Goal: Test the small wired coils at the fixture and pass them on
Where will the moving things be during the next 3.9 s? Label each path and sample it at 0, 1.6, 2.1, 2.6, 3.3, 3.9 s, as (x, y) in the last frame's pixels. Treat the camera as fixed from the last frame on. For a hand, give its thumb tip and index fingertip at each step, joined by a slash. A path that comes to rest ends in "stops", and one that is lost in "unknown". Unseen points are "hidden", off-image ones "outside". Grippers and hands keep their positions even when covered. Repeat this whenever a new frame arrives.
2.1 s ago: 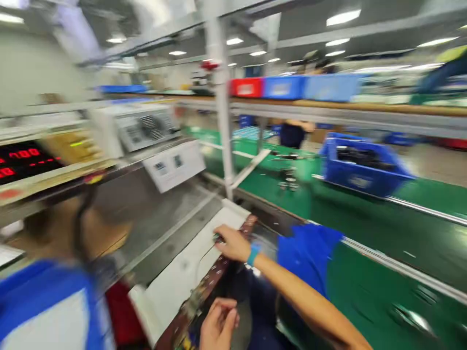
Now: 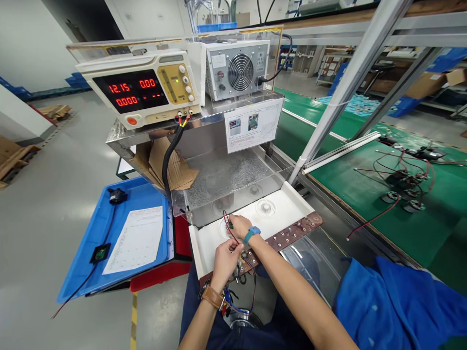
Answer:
small coil with red and black wires: (230, 226) hidden hidden (227, 231) (227, 226) (325, 193)
right hand: (229, 230)/(230, 222) outside outside unknown

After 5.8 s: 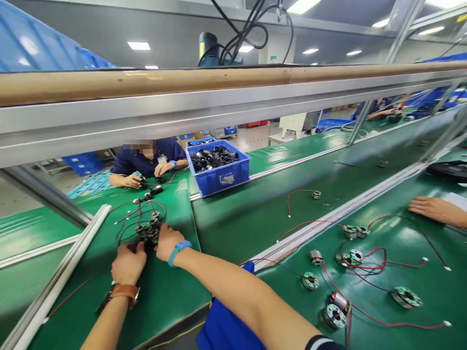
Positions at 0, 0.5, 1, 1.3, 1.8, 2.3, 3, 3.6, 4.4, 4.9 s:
small coil with red and black wires: (316, 194) (316, 194) (298, 199) hidden hidden hidden hidden hidden hidden hidden
right hand: (154, 251)/(162, 229) (287, 195)/(289, 189) (293, 202)/(280, 190) unknown

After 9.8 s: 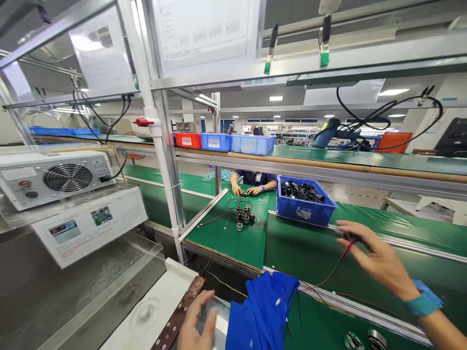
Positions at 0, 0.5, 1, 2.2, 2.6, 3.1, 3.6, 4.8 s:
small coil with red and black wires: (348, 234) (130, 333) outside outside outside outside stops
right hand: (341, 243)/(337, 233) outside/(99, 333) outside outside outside outside outside outside

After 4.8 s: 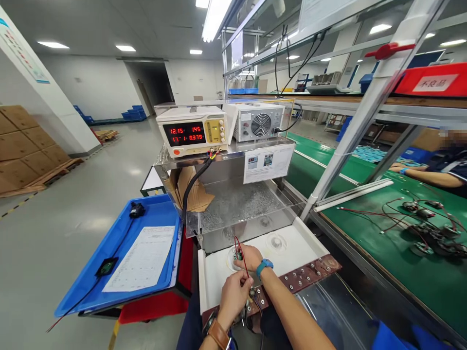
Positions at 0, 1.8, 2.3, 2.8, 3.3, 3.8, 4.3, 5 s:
small coil with red and black wires: (239, 255) (454, 244) (443, 240) (443, 240) (443, 240) hidden hidden hidden
small coil with red and black wires: hidden hidden hidden hidden hidden (264, 258) (232, 254) (240, 255)
left hand: (249, 279)/(250, 284) (333, 243)/(322, 239) unknown
right hand: (237, 261)/(238, 252) (450, 248)/(462, 252) outside unknown

